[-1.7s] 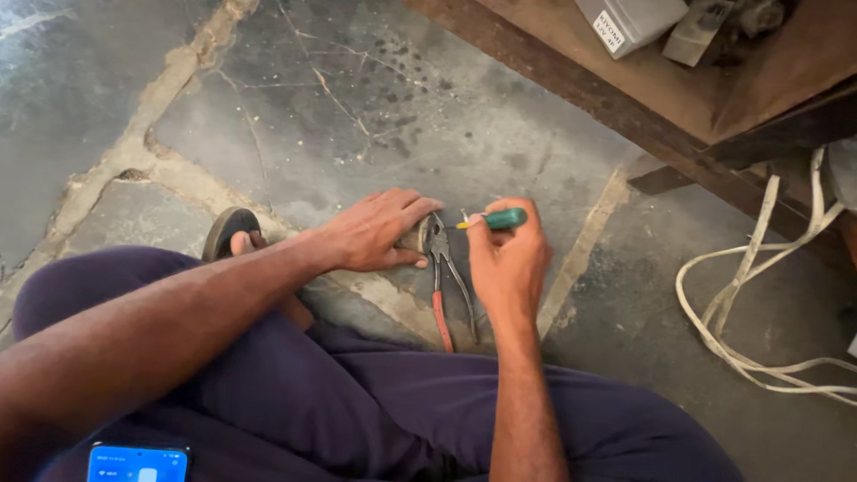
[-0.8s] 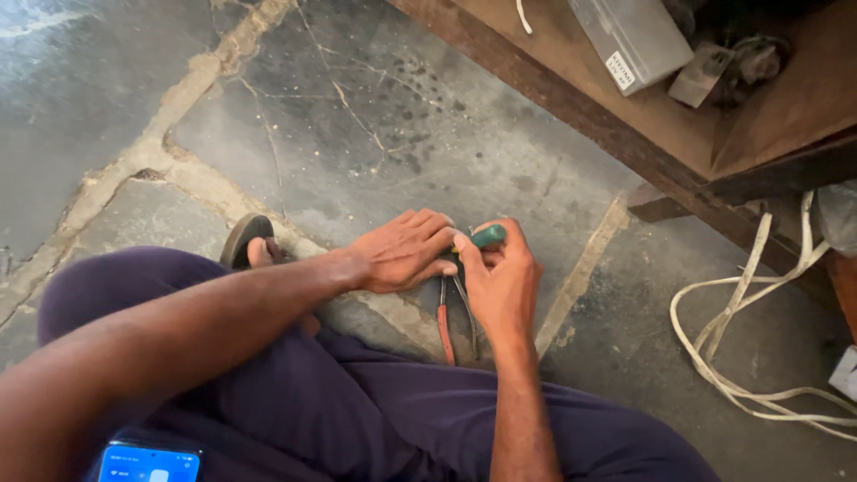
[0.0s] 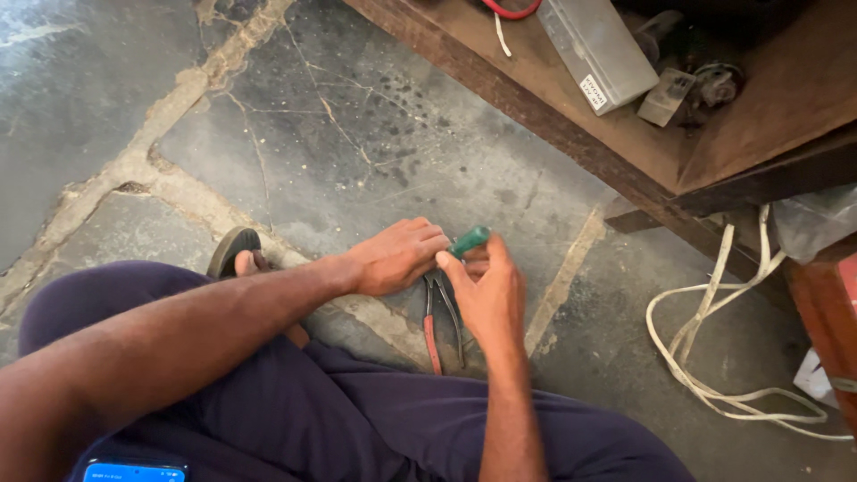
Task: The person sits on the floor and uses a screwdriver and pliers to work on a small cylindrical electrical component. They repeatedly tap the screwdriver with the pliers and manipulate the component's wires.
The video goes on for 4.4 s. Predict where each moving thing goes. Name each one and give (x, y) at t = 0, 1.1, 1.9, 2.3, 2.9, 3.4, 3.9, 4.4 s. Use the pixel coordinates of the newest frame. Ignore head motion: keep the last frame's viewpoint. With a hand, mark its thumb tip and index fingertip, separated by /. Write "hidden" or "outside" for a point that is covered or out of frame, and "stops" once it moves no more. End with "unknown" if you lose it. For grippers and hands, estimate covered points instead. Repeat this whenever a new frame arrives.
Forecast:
small green screwdriver with yellow collar: (459, 248) (461, 259) (452, 240) (449, 249) (449, 255) (451, 260) (445, 265) (440, 272)
pliers with one red handle: (438, 303) (431, 295) (472, 264) (552, 251) (561, 262) (619, 298) (487, 296) (486, 301)
left hand: (439, 264)/(445, 253) (442, 273)/(457, 260) (432, 259)/(432, 249) (436, 266)/(433, 252) (437, 274)/(437, 261) (436, 276)/(435, 260) (433, 279)/(438, 261) (425, 281)/(424, 264)
right hand: (441, 257)/(467, 248) (419, 319)/(455, 278) (462, 268)/(477, 270) (561, 277)/(536, 238) (539, 302)/(547, 242) (551, 362)/(652, 294) (468, 336)/(503, 269) (469, 343)/(504, 278)

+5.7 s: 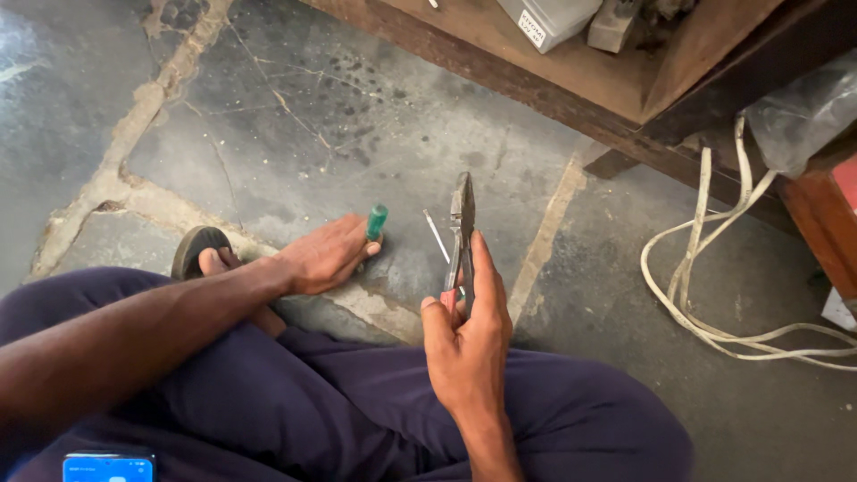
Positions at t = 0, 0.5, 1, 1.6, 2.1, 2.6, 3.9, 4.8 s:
small green screwdriver with yellow collar: (374, 229) (376, 244) (383, 242) (367, 220) (381, 247) (384, 249) (366, 222) (385, 250)
pliers with one red handle: (458, 257) (413, 259) (518, 323) (458, 242) (418, 253) (577, 404) (450, 245) (442, 257)
right hand: (435, 298)/(479, 238) (408, 312)/(435, 234) (448, 304)/(507, 279) (437, 292)/(483, 227) (411, 298)/(448, 230) (446, 305)/(491, 291) (424, 287)/(452, 269) (411, 289)/(460, 270)

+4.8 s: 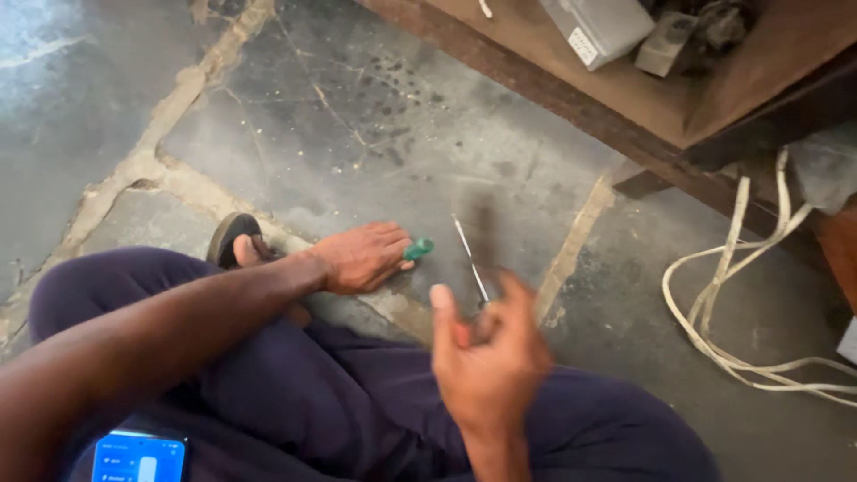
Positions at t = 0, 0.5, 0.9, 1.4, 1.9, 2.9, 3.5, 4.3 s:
small green screwdriver with yellow collar: (414, 252) (413, 242) (402, 211) (409, 233) (422, 246) (407, 238) (409, 243) (403, 227)
pliers with one red handle: (482, 268) (463, 253) (473, 253) (479, 250) (597, 356) (475, 247) (583, 387) (480, 258)
left hand: (409, 266)/(404, 255) (404, 262)/(402, 250) (404, 235)/(398, 234) (410, 252)/(406, 242) (412, 261)/(405, 253) (405, 258)/(400, 247) (401, 264)/(394, 252) (404, 249)/(393, 240)
right hand: (448, 297)/(499, 283) (443, 291)/(476, 280) (449, 285)/(484, 273) (448, 276)/(490, 263) (517, 299)/(559, 299) (446, 277)/(482, 265) (442, 291)/(470, 284) (447, 291)/(481, 283)

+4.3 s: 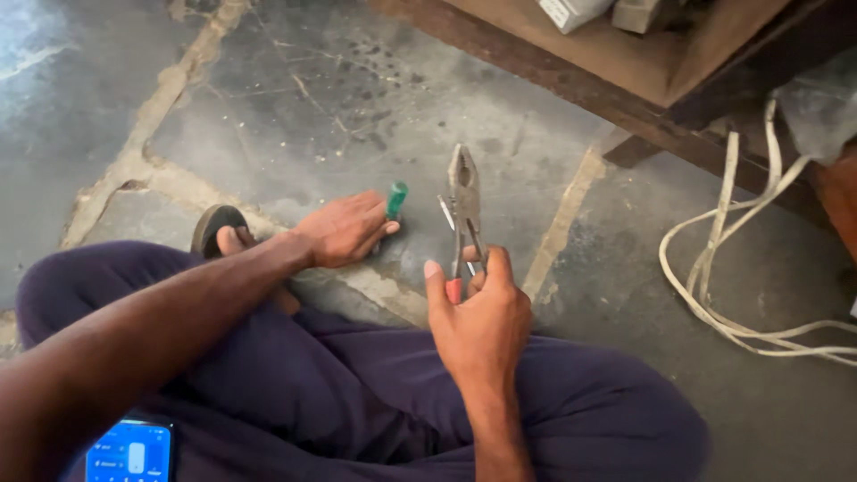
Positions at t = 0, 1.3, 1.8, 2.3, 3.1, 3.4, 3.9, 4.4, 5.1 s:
pliers with one red handle: (465, 230) (463, 230) (439, 227) (617, 384) (459, 228) (526, 270) (436, 221) (578, 326) (544, 264)
right hand: (432, 265)/(468, 255) (437, 269)/(470, 259) (417, 270)/(452, 254) (418, 263)/(454, 262) (420, 249)/(459, 241) (450, 262)/(495, 254) (412, 260)/(449, 248) (462, 259)/(499, 255) (464, 263)/(508, 258)

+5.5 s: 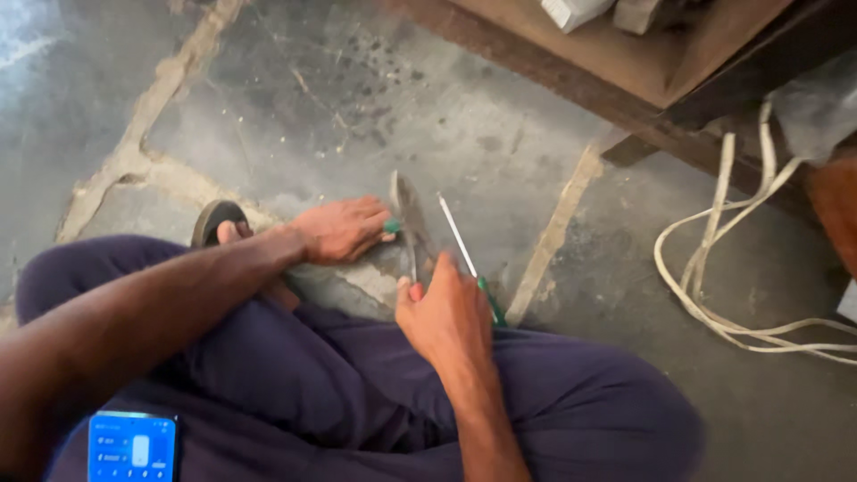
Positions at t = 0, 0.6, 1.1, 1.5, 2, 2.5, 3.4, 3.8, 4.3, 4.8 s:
small green screwdriver with yellow collar: (391, 226) (398, 207) (395, 208) (394, 213) (389, 207) (392, 210) (390, 217) (397, 211) (387, 215) (394, 217)
pliers with one red handle: (415, 244) (461, 225) (428, 233) (424, 236) (493, 226) (456, 216) (494, 260) (571, 297) (519, 245) (600, 306)
right hand: (413, 268)/(443, 254) (427, 252)/(465, 245) (412, 267)/(443, 255) (407, 270)/(440, 255) (443, 243)/(486, 235) (423, 258)/(461, 244) (439, 245)/(476, 245) (477, 266)/(504, 266) (446, 257)/(484, 253) (478, 263)/(506, 263)

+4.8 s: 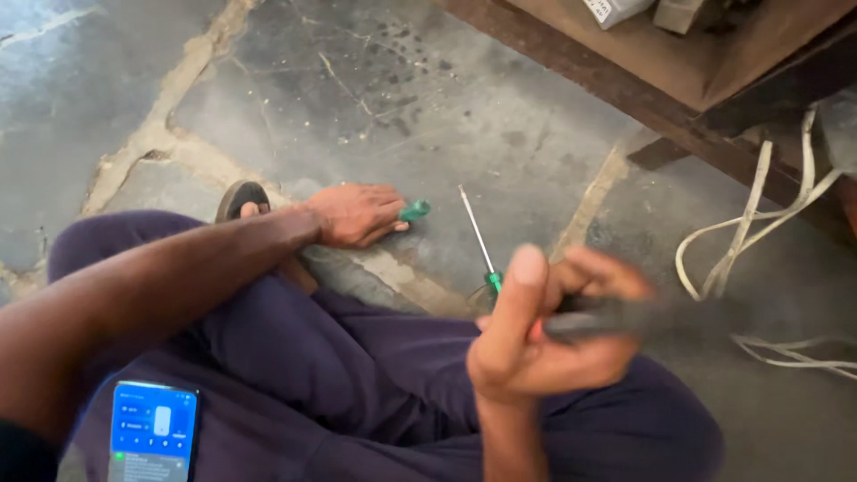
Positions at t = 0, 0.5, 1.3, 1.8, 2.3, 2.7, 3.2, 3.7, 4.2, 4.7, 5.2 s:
small green screwdriver with yellow collar: (410, 213) (405, 216) (404, 216) (393, 194) (405, 208) (401, 173) (411, 170) (416, 177) (403, 165) (402, 193) (404, 199)
pliers with one red handle: (629, 319) (529, 244) (470, 214) (492, 224) (485, 220) (486, 220) (482, 220) (482, 220) (482, 226) (482, 226) (492, 226)
small cylindrical metal component: hidden hidden hidden (374, 230) (378, 232) (373, 213) (377, 228) (373, 221) (377, 214) hidden hidden
left hand: (397, 237)/(388, 225) (397, 234)/(391, 223) (392, 237)/(386, 225) (394, 215)/(389, 204) (396, 218)/(394, 210) (399, 186)/(398, 183) (409, 196)/(420, 184) (403, 200)/(410, 198) (404, 195)/(398, 185) (401, 215)/(383, 208) (401, 221)/(392, 211)
right hand: (505, 267)/(533, 268) (463, 250)/(496, 253) (433, 246)/(464, 243) (442, 239)/(471, 243) (437, 240)/(467, 246) (438, 240)/(469, 247) (436, 241)/(467, 244) (437, 240)/(470, 242) (438, 245)/(469, 248) (437, 245)/(470, 248) (448, 242)/(486, 235)

